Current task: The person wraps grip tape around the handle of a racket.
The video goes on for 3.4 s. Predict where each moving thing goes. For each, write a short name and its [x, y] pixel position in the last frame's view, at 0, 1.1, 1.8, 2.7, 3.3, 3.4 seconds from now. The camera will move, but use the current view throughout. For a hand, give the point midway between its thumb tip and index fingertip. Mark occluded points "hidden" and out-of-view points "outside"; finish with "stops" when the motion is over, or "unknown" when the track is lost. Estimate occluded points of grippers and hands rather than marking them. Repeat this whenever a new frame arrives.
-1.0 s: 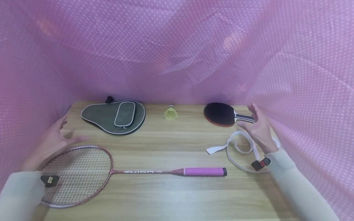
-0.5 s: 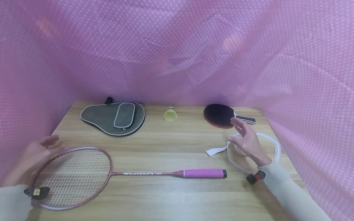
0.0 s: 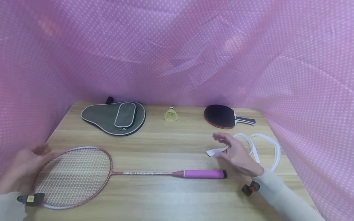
pink badminton racket: [127, 174] [127, 174] [127, 174] [129, 168] [134, 154] [136, 149]
left hand: [49, 147] [41, 164] [39, 168] [40, 159] [49, 139] [52, 134]
right hand: [211, 144] [200, 173] [199, 176] [199, 174] [205, 163] [207, 159]

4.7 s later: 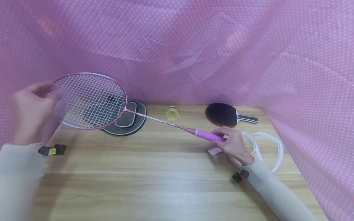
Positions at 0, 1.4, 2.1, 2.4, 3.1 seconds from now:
pink badminton racket: [138, 114] [120, 110] stops
left hand: [57, 89] [170, 129] [167, 129] [164, 129] [165, 131]
right hand: [209, 139] [188, 141] [185, 140] stops

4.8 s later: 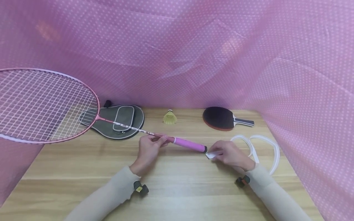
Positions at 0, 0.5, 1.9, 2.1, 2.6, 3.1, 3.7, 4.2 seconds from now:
pink badminton racket: [116, 123] [115, 123] [115, 123] [114, 124] [114, 125] [115, 125] [117, 126] [119, 131]
white grip tape: [254, 153] [252, 153] [237, 145] [231, 145] [243, 141] [242, 142] [242, 143] [245, 147]
left hand: [164, 136] [164, 136] [164, 136] [163, 136] [164, 137] [164, 136] [166, 137] [168, 142]
right hand: [208, 156] [207, 157] [217, 109] [206, 108] [174, 122] [165, 136] [166, 137] [169, 140]

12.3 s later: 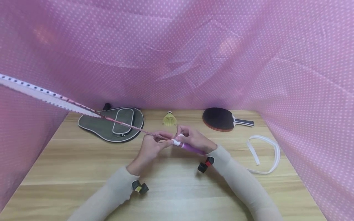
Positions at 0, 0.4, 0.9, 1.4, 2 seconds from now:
pink badminton racket: [121, 123] [120, 121] [122, 117] [123, 113] [122, 120]

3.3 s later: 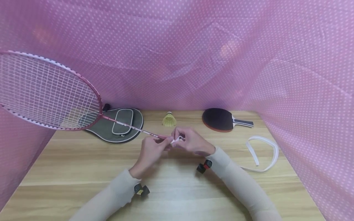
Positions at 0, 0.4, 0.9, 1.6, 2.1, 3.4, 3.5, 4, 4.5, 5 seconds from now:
pink badminton racket: [118, 122] [119, 126] [121, 116] [122, 120] [122, 114] [119, 122] [117, 124] [116, 121] [119, 120] [119, 120]
white grip tape: [249, 157] [253, 159] [246, 156] [252, 159] [246, 156] [249, 157] [247, 164] stops
left hand: [170, 139] [172, 143] [169, 140] [173, 145] [171, 140] [173, 141] [171, 143] [169, 142] [170, 146] [170, 147]
right hand: [171, 144] [175, 148] [174, 144] [181, 146] [179, 140] [178, 140] [176, 142] [171, 147] [174, 149] [179, 147]

